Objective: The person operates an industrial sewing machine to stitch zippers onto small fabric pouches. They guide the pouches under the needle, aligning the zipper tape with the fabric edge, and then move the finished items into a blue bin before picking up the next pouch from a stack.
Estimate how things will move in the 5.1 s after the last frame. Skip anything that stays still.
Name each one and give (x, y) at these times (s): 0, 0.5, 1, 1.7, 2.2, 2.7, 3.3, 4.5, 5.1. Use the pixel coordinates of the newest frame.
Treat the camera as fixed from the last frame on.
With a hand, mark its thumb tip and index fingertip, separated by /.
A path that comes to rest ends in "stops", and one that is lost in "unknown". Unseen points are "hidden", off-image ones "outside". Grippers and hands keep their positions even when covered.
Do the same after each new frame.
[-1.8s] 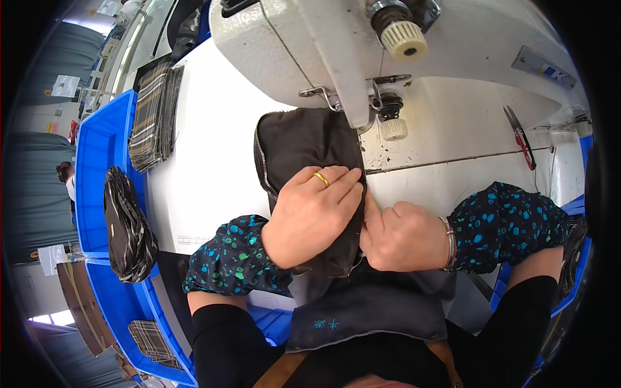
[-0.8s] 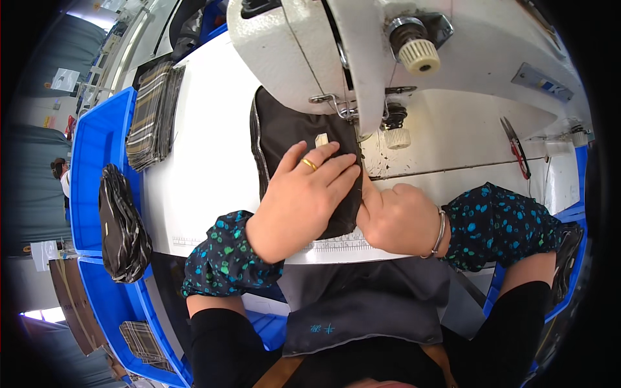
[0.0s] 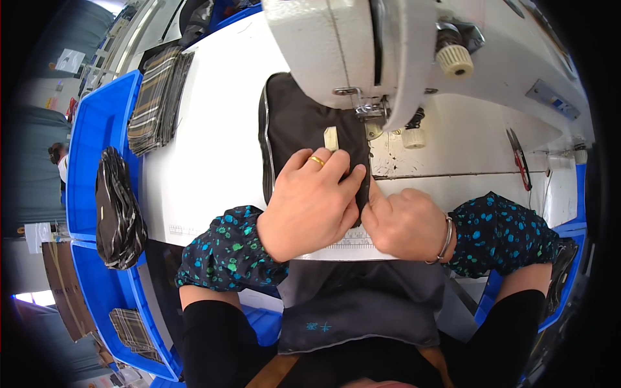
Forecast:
dark brown zippered pouch with cream label: (313, 144) (303, 114) (301, 118) (306, 117) (301, 94) (300, 99) (293, 88) (466, 310) (545, 268)
left hand: (344, 196)/(359, 169) (341, 173)/(346, 145) (332, 186)/(345, 166) (336, 185)/(348, 177) (331, 163)/(351, 144) (342, 161)/(351, 148) (335, 136)/(349, 121) (383, 281)/(397, 280) (345, 206)/(348, 189)
right hand: (375, 216)/(383, 206) (377, 182)/(374, 170) (372, 185)/(369, 177) (375, 189)/(368, 175) (378, 160)/(369, 147) (380, 164)/(374, 156) (382, 151)/(378, 148) (443, 273)/(447, 238) (535, 258)/(551, 250)

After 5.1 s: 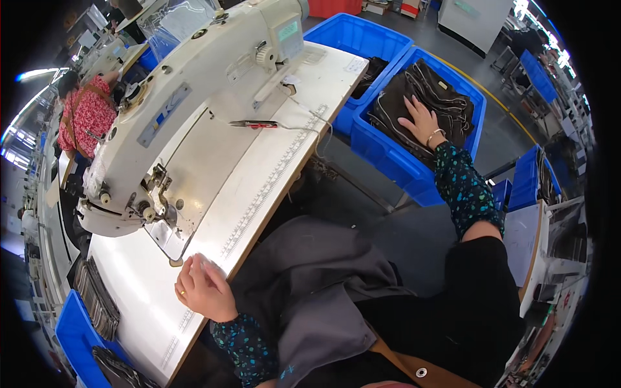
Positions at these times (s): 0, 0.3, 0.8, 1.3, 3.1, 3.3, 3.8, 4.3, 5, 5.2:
plaid fabric panel: (95, 299) (95, 299) (95, 299) (95, 299) (94, 299) (143, 297) (156, 291) (167, 277) (160, 282) (160, 282)
dark brown zippered pouch with cream label: (118, 373) (118, 373) (118, 373) (118, 373) (118, 373) (118, 373) outside (115, 386) (241, 332) (256, 326)
left hand: (203, 267)/(196, 257) (200, 263)/(193, 255) (201, 270)/(192, 261) (217, 259)/(203, 251) (110, 298)/(115, 305) (160, 272)/(166, 271) (103, 353)/(102, 357) (89, 385)/outside (225, 347)/(231, 339) (243, 335)/(253, 330)
right hand: (396, 121)/(402, 98) (363, 155)/(360, 146) outside outside (229, 225)/(223, 219) (217, 276)/(202, 267) (220, 293)/(201, 275) (220, 264)/(204, 254) (242, 329)/(243, 322) (254, 339)/(256, 321)

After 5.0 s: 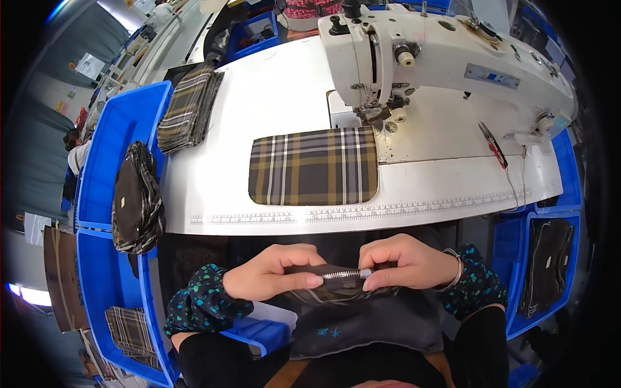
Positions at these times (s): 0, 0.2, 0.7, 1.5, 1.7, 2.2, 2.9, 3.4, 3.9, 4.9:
plaid fabric panel: (313, 167) (313, 167) (313, 167) (313, 167) (313, 167) (284, 121) (326, 211) (333, 191) (330, 181) (328, 187)
dark brown zippered pouch with cream label: (340, 281) (349, 285) (349, 262) (277, 177) (286, 173) (273, 195) (310, 173) (305, 181) (305, 175) (305, 174)
left hand: (319, 285)/(327, 280) (345, 288)/(347, 286) (273, 270)/(273, 265) (203, 200)/(204, 180) (257, 163)/(252, 143) (294, 175)/(283, 162) (357, 142)/(353, 140) (355, 158)/(354, 153) (355, 149)/(351, 144) (350, 148)/(346, 141)
right hand: (364, 289)/(361, 280) (353, 301)/(362, 285) (420, 274)/(433, 249) (364, 201)/(360, 193) (353, 208)/(347, 200) (310, 164)/(304, 141) (370, 216)/(364, 208) (371, 208)/(370, 196) (374, 186)/(373, 176) (382, 189)/(392, 163)

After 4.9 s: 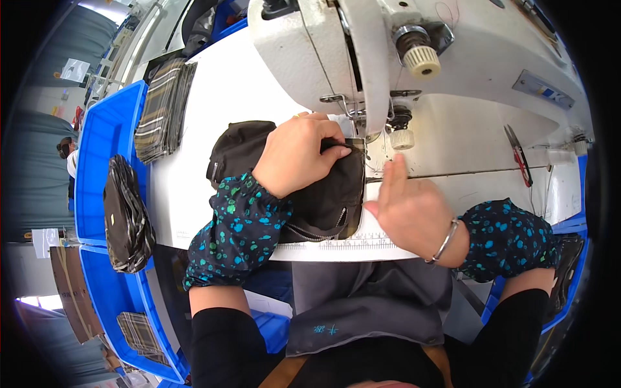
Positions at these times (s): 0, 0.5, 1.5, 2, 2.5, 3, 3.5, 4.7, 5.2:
plaid fabric panel: (309, 209) (310, 207) (317, 211) (316, 207) (309, 200) (298, 176) (273, 179) (265, 181) (268, 182)
dark brown zippered pouch with cream label: (289, 179) (288, 179) (288, 174) (285, 163) (284, 155) (286, 143) (282, 147) (279, 136) (279, 136)
left hand: (339, 151)/(335, 142) (341, 150)/(334, 143) (344, 138)/(332, 133) (337, 126)/(333, 118) (344, 120)/(344, 109) (341, 172)/(334, 147) (328, 180)/(345, 162) (347, 160)/(356, 141) (349, 162)/(361, 146)
right hand: (378, 201)/(392, 170) (372, 205)/(364, 184) (368, 199)/(369, 179) (363, 185)/(363, 167) (371, 181)/(366, 162) (370, 176)/(362, 156) (366, 208)/(359, 187) (369, 188)/(364, 170) (371, 193)/(367, 174)

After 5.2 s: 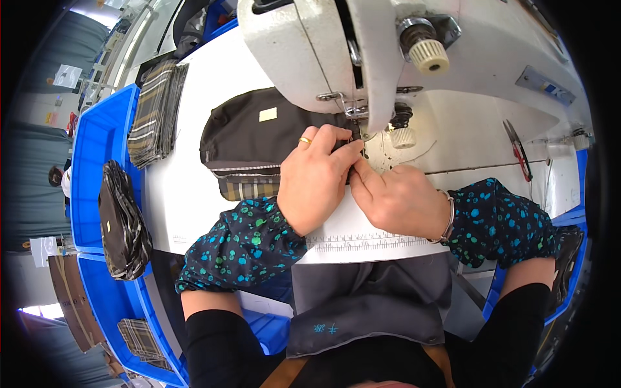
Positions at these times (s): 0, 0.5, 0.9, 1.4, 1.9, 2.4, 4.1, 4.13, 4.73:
plaid fabric panel: (264, 184) (252, 177) (254, 175) (253, 175) (251, 177) (245, 180) (299, 218) (300, 218) (297, 224)
dark brown zippered pouch with cream label: (275, 136) (273, 130) (270, 131) (270, 129) (270, 131) (271, 139) (275, 169) stops
left hand: (347, 161)/(359, 144) (343, 149)/(341, 137) (339, 163)/(348, 149) (330, 166)/(351, 147) (336, 158)/(350, 143) (338, 148)/(340, 140) (329, 150)/(343, 134) (330, 151)/(343, 134) (338, 157)/(339, 144)
right hand: (370, 192)/(366, 173) (367, 183)/(361, 162) (366, 191)/(361, 173) (365, 192)/(358, 173) (363, 189)/(355, 167) (362, 177)/(355, 158) (362, 191)/(343, 167) (361, 194)/(343, 168) (359, 195)/(353, 180)

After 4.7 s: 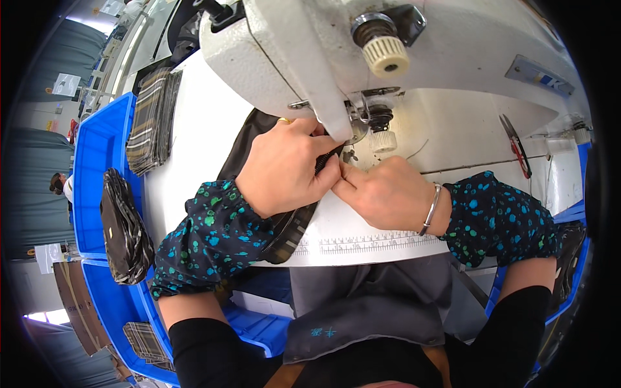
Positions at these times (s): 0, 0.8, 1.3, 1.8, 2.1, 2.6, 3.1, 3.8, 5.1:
plaid fabric panel: (289, 228) (343, 221) (342, 225) (339, 229) (339, 218) (341, 214) (311, 191) (319, 171) (323, 165)
dark brown zippered pouch with cream label: (270, 177) (297, 205) (293, 200) (295, 195) (290, 188) (287, 185) (284, 173) (288, 165) (287, 174)
left hand: (328, 160)/(329, 146) (301, 146)/(305, 136) (326, 178)/(341, 162) (333, 184)/(347, 162) (332, 159)/(338, 144) (310, 160)/(307, 150) (274, 138)/(285, 140) (330, 191)/(347, 173) (334, 212)/(348, 200)
right hand: (351, 197)/(345, 182) (365, 181)/(365, 172) (360, 212)/(357, 187) (365, 255)/(372, 214) (359, 243)/(365, 190) (349, 184)/(343, 174) (355, 220)/(359, 213) (366, 203)/(361, 194) (362, 232)/(360, 218)

